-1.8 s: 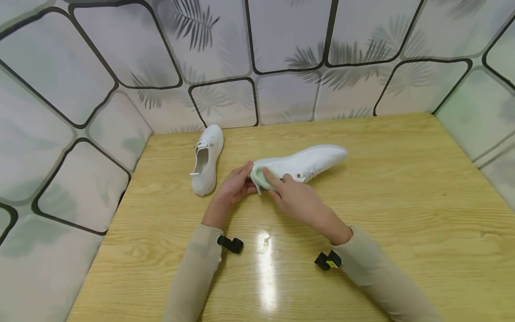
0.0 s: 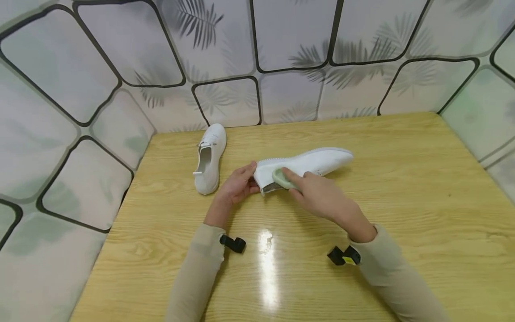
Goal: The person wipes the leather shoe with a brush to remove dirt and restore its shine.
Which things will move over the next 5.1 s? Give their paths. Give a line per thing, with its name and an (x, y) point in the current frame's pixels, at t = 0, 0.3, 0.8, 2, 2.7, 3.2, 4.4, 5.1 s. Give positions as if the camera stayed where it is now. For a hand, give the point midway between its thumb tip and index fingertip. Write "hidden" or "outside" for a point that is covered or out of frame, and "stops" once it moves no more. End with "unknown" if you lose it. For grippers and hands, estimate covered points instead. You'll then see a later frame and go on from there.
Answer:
pale green shoe brush: (289, 182) (282, 182) (289, 182) (282, 181) (290, 177) (293, 176) (297, 182) (301, 182)
right hand: (284, 180) (282, 178) (284, 178) (282, 178) (283, 177) (286, 175) (291, 177) (296, 177)

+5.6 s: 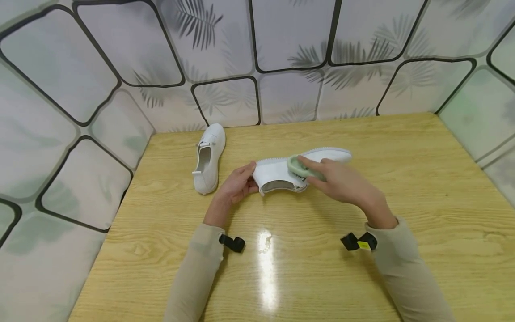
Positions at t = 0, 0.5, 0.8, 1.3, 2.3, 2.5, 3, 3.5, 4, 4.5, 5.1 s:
white leather shoe: (299, 169) (299, 169) (298, 170) (298, 170) (299, 169) (298, 167) (297, 163) (299, 166) (296, 163) (292, 163) (291, 161)
pale green shoe brush: (309, 173) (322, 161) (319, 162) (331, 163) (335, 158) (353, 157) (354, 155) (358, 148) (351, 152) (340, 160) (359, 160)
right hand: (302, 170) (311, 162) (311, 161) (323, 160) (332, 154) (345, 153) (345, 150) (351, 141) (345, 145) (336, 151) (350, 156)

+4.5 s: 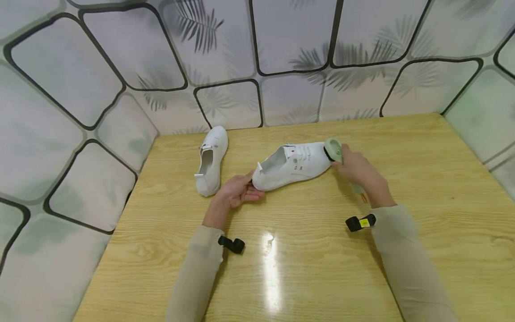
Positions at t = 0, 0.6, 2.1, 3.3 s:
pale green shoe brush: (342, 162) (361, 162) (366, 171) (364, 175)
right hand: (339, 153) (352, 158) (362, 169) unknown

